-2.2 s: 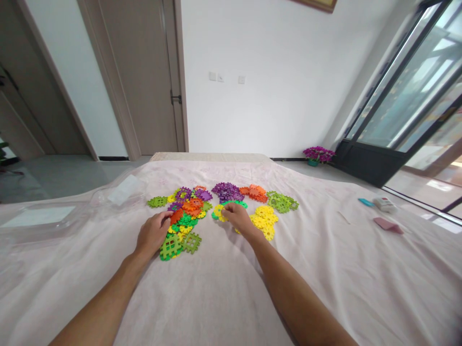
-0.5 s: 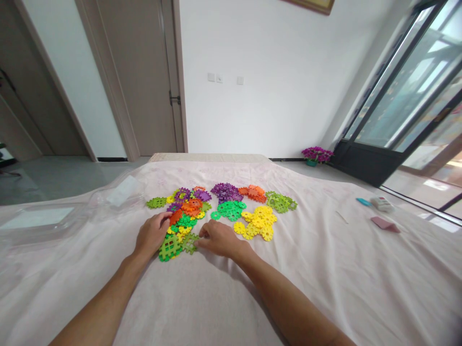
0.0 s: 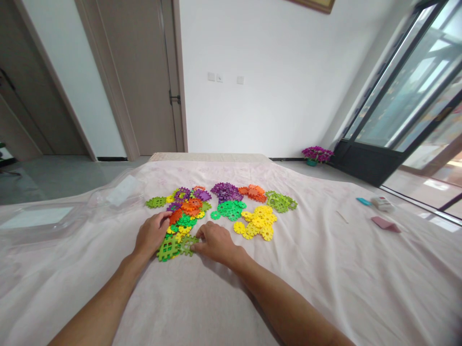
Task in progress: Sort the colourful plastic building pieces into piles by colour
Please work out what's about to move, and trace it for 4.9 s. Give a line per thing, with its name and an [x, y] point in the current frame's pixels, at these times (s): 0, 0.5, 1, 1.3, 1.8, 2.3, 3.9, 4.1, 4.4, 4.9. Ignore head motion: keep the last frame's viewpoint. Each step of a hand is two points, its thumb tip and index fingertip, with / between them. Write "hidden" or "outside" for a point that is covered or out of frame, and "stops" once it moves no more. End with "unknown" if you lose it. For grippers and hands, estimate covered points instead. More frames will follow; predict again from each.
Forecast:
lime green gear piece: [189, 245] [189, 245] [194, 239] [197, 235] [207, 222] [213, 215] hidden hidden hidden hidden
lime green lattice piece: [169, 248] [169, 248] [169, 248] [169, 248] [169, 248] [169, 248] [169, 248] [169, 248] [176, 246] [188, 247]
left hand: [168, 218]/[172, 214] [168, 218]/[172, 213] [168, 219]/[172, 214] [168, 218]/[172, 213] [168, 218]/[172, 214] [168, 218]/[172, 213] [168, 218]/[172, 213] [169, 218]/[171, 212] [179, 217]/[173, 206] [185, 260]/[191, 216]
right hand: [191, 248]/[198, 238] [190, 249]/[199, 240] [199, 237]/[200, 229] [201, 235]/[201, 233] [210, 223]/[208, 214] [216, 216]/[213, 211] unknown

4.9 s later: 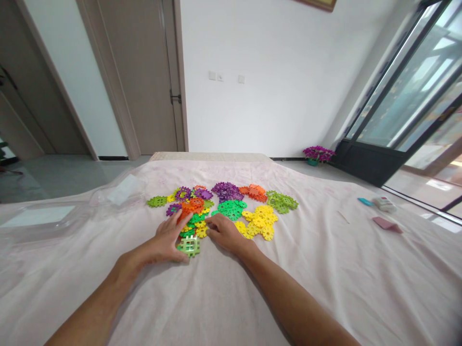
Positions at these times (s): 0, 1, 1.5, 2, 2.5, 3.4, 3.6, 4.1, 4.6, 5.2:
lime green lattice piece: [189, 246] [196, 231] [227, 207] hidden hidden hidden hidden hidden hidden hidden
green flower-shaped piece: hidden hidden hidden hidden hidden [203, 225] [204, 226] [206, 221] [231, 209] hidden
left hand: [186, 259]/[192, 215] [191, 228]/[191, 223] [191, 228]/[193, 220] [190, 227]/[194, 220] [190, 229]/[193, 223] [195, 233]/[198, 223] stops
right hand: [209, 232]/[204, 227] [203, 232]/[204, 228] [231, 205]/[233, 204] [250, 203]/[249, 199] [213, 226]/[209, 227] [215, 224]/[210, 220] [205, 234]/[201, 221] [210, 223]/[211, 228] [231, 206]/[230, 202] [204, 244]/[206, 228]

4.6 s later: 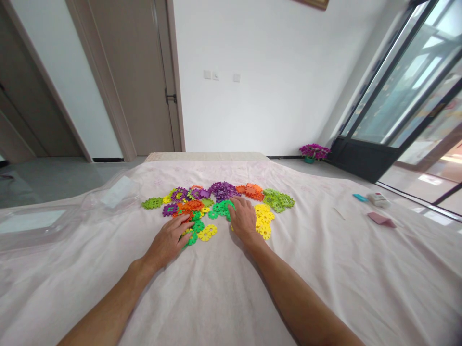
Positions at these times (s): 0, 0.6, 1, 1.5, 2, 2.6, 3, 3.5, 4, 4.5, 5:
yellow flower-shaped pieces: [207, 233] [205, 233] [210, 226] [216, 218] [233, 207] hidden hidden hidden hidden hidden hidden
right hand: [228, 205]/[226, 201] [200, 245]/[203, 228] [209, 227]/[206, 225] [219, 219]/[212, 213] [237, 205]/[232, 202] [232, 209]/[226, 206] [216, 226]/[208, 225] [212, 229]/[211, 233] [208, 234]/[206, 229] [205, 237]/[204, 228] [204, 235]/[203, 228]

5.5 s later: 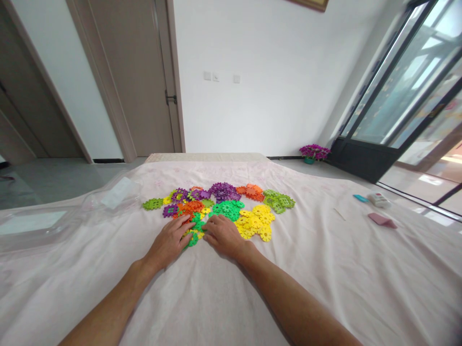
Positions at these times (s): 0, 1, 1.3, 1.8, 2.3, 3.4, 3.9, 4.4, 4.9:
green flower-shaped piece: [201, 226] [205, 227] [206, 229] [205, 230] [205, 228] [206, 224] [219, 213] [217, 212] hidden
right hand: [203, 236]/[203, 231] [209, 225]/[210, 230] [209, 225]/[211, 230] [207, 230]/[207, 231] [207, 230]/[208, 231] [210, 228]/[210, 231] [219, 214]/[219, 215] [222, 213]/[218, 209] [215, 221]/[208, 216]

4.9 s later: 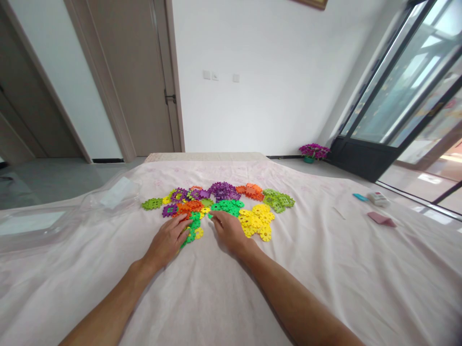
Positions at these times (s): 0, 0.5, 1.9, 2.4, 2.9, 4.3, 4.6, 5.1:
pile of mixed-colour pieces: [183, 209] [183, 213] hidden hidden hidden [173, 232] stops
small lime green toothed piece: [206, 203] [206, 203] [206, 203] [206, 203] [205, 218] [271, 195] hidden hidden
pile of lime green pieces: [278, 201] [278, 201] [278, 201] [278, 201] [278, 201] [278, 201] [282, 198] [289, 199]
left hand: [188, 229]/[193, 222] [199, 209]/[201, 197] unknown
right hand: [214, 221]/[208, 215] [201, 235]/[200, 232] [203, 231]/[200, 231] [203, 231]/[203, 233] [211, 227]/[207, 225] [276, 194]/[274, 191] [266, 195]/[267, 189] [275, 198]/[273, 193]

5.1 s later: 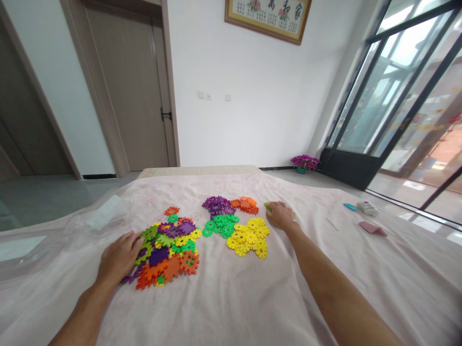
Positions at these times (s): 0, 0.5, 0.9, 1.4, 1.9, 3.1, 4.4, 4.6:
yellow flower-shaped piece: [182, 240] [182, 240] [182, 240] [182, 240] [182, 240] [182, 240] [181, 240] [191, 241]
right hand: [269, 212]/[267, 207] [239, 209]/[235, 205] [251, 206]/[247, 202] [213, 215]/[222, 205] [213, 206]/[222, 200] [202, 232]/[195, 227] [189, 252]/[175, 242] [195, 248]/[187, 244]

